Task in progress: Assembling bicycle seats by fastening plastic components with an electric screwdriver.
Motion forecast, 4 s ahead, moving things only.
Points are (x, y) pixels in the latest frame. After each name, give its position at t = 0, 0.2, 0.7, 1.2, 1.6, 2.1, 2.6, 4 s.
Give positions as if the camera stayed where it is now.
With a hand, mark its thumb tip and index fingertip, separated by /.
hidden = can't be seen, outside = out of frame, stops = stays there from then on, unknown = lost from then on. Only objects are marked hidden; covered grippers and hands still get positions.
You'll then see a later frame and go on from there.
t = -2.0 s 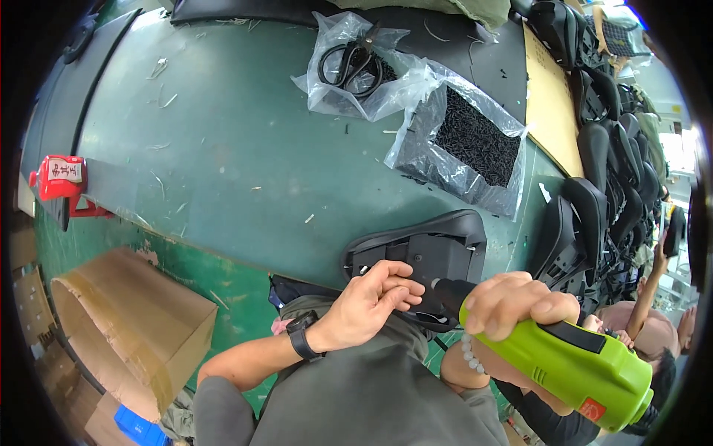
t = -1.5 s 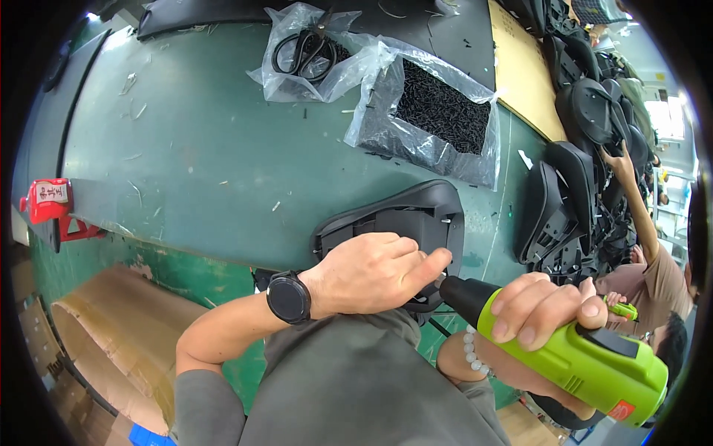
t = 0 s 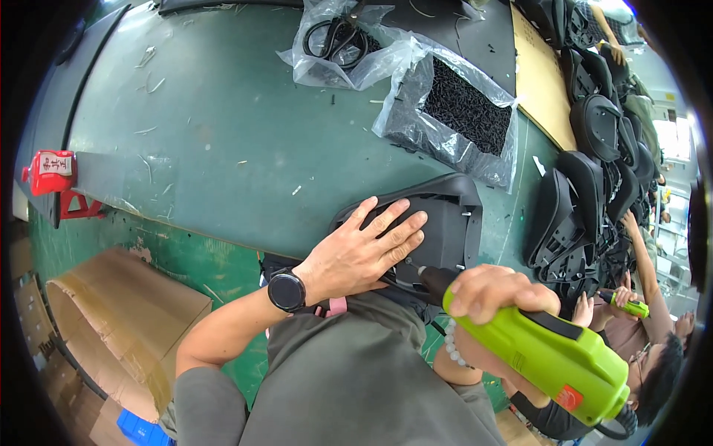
lime green electric screwdriver: (537, 348) (525, 340) (592, 360) (580, 269) (580, 254) (581, 331) (593, 343) (572, 317)
black bicycle seat: (418, 236) (420, 237) (425, 208) hidden hidden hidden hidden hidden
black bicycle seat: (597, 128) (597, 128) (597, 128) (597, 128) (597, 128) (597, 128) (597, 128) (610, 123)
left hand: (382, 277)/(418, 236) (384, 274)/(418, 236) (373, 251)/(375, 195) unknown
right hand: (522, 401)/(522, 302) (486, 345)/(502, 292) (635, 379)/(634, 345) (614, 306)/(564, 237) (598, 277)/(572, 206) (572, 365)/(576, 300) (583, 328)/(596, 307) (568, 346)/(568, 289)

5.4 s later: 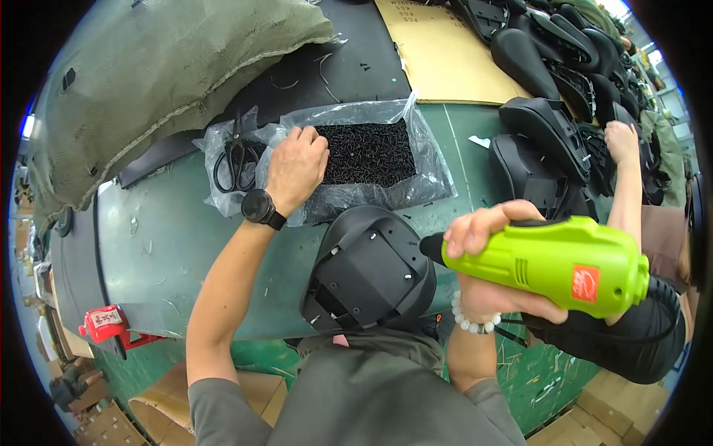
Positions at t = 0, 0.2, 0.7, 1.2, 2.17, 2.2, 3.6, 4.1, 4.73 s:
lime green electric screwdriver: (540, 262) (513, 231) (466, 204) (530, 288) (524, 275) (523, 280) (538, 332) (475, 315) (449, 335)
black bicycle seat: (368, 270) (368, 270) (368, 270) (368, 270) (368, 270) (368, 270) (368, 270) (391, 265) (396, 260)
left hand: (325, 152)/(320, 150) (320, 162)/(313, 164) (397, 295)/(392, 286) (394, 287)/(401, 274) (326, 145)/(320, 143) (329, 149)/(324, 145) (360, 288)/(339, 233) (370, 299)/(339, 266) (370, 298)/(347, 267)
right hand: (562, 335)/(514, 197) (544, 307)/(470, 177) (494, 248)/(412, 174) (557, 355)/(495, 234) (537, 338)/(488, 228) (535, 344)/(486, 231) (566, 391)/(523, 279) (508, 401)/(426, 254) (451, 395)/(387, 292)

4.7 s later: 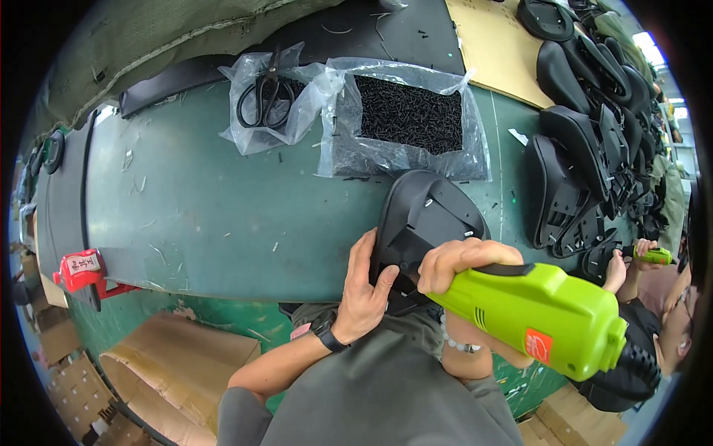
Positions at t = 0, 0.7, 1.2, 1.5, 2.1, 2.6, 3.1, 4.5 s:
lime green electric screwdriver: (521, 311) (543, 334) (588, 326) (587, 329) (590, 349) (582, 362) (546, 350) (545, 275)
black bicycle seat: (429, 232) (435, 246) (435, 246) (435, 246) (435, 246) (435, 246) (433, 246) (56, 154)
left hand: (396, 268)/(373, 232) (376, 106)/(368, 94) (372, 103)/(359, 98) (367, 102)/(357, 93) (419, 193)/(397, 182) (436, 289)/(432, 273) (410, 295)/(438, 254) (83, 156)/(86, 153)
right hand: (509, 375)/(462, 260) (501, 341)/(473, 276) (578, 363)/(582, 282) (588, 385)/(589, 285) (575, 398)/(596, 313) (556, 368)/(578, 319) (527, 403)/(512, 298) (587, 280)/(525, 249)

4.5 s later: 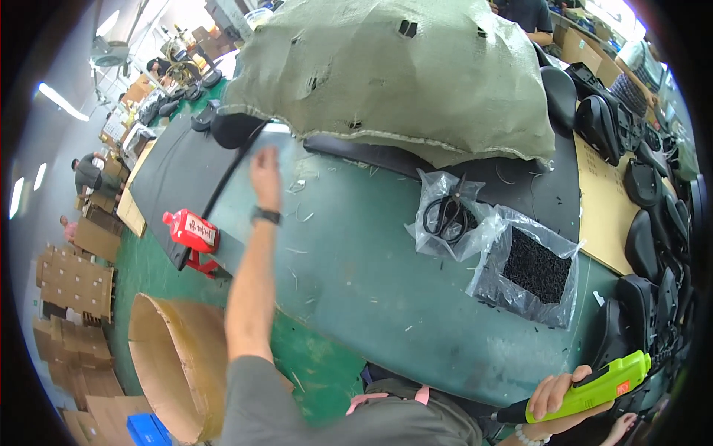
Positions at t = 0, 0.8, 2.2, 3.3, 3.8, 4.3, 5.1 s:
lime green electric screwdriver: (585, 390) (605, 413) (608, 439) (584, 416) outside (564, 405) outside
black bicycle seat: hidden hidden hidden hidden (576, 365) (274, 192) hidden
left hand: (266, 154)/(266, 152) (519, 250)/(506, 248) (623, 306)/(644, 294) (285, 144)/(278, 134) (566, 348)/(559, 335) (232, 222)/(241, 216) (600, 348)/(587, 323)
right hand: (608, 397)/(579, 372) (605, 444)/(613, 383) outside/(615, 414) (587, 439)/(567, 390) outside/(573, 439) (582, 434)/(550, 395) outside/(572, 435)

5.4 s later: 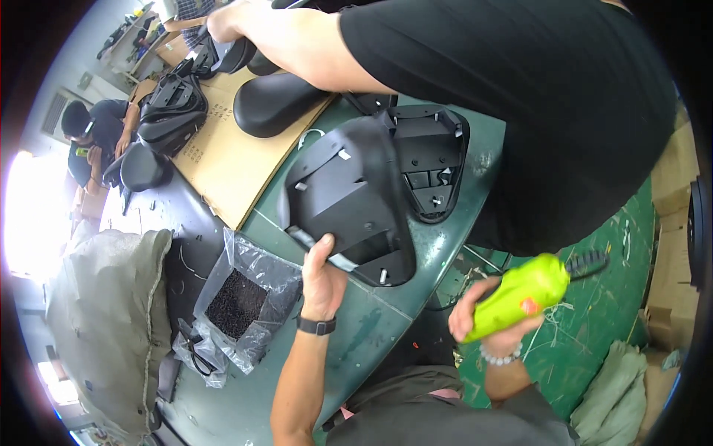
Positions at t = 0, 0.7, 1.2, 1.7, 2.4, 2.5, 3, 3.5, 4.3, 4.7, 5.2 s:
lime green electric screwdriver: (515, 299) (523, 308) (510, 293) (315, 343) (226, 284) (226, 282) (214, 285) (247, 331) (454, 305) (458, 302) (353, 305)
black bicycle seat: (348, 201) (473, 181) (370, 283) outside (157, 421) (156, 419) (149, 401) hidden hidden hidden hidden
black bicycle seat: (430, 158) (411, 127) (329, 205) (178, 432) (160, 437) (160, 437) (150, 421) hidden hidden hidden hidden
black bicycle seat: (351, 67) (351, 67) (351, 67) hidden hidden hidden hidden hidden (392, 202) (340, 234) (174, 444)
left hand: (327, 234)/(340, 217) (433, 167)/(423, 171) (310, 294)/(333, 281) outside (166, 436)/(162, 422) (166, 435)/(163, 421) (148, 411)/(158, 407) (191, 437)/(188, 432) (362, 185)/(347, 185) (301, 248)/(289, 239) outside/(204, 445)
right hand: (547, 315)/(467, 300) (560, 327)/(492, 303) (552, 299)/(482, 290) (350, 339)/(288, 337) (236, 274)/(232, 302) (236, 272)/(232, 300) (225, 280)/(221, 303) (253, 316)/(230, 324) (492, 311)/(406, 316) (500, 308)/(413, 311) (375, 282)/(327, 298)

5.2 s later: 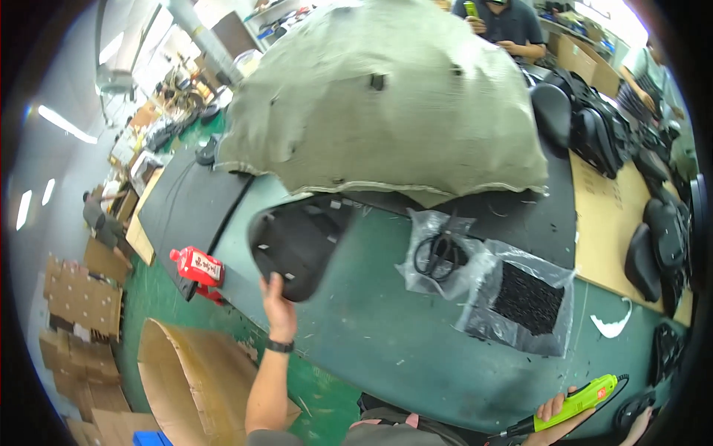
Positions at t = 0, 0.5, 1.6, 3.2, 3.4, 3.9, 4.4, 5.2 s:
lime green electric screwdriver: (574, 404) (573, 378) (585, 435) outside outside (574, 445) (594, 427) (589, 424)
black padded bicycle seat: (642, 262) (642, 262) (631, 272) (640, 347) stops
black bicycle seat: (667, 235) (667, 235) (667, 235) (667, 235) (646, 268) (538, 308) (455, 376) (491, 376)
right hand: (596, 410)/(572, 384) (597, 389)/(571, 362) outside/(581, 420) outside/(567, 441) outside/(562, 440) outside/(570, 435) (607, 436)/(594, 413) outside/(593, 386)

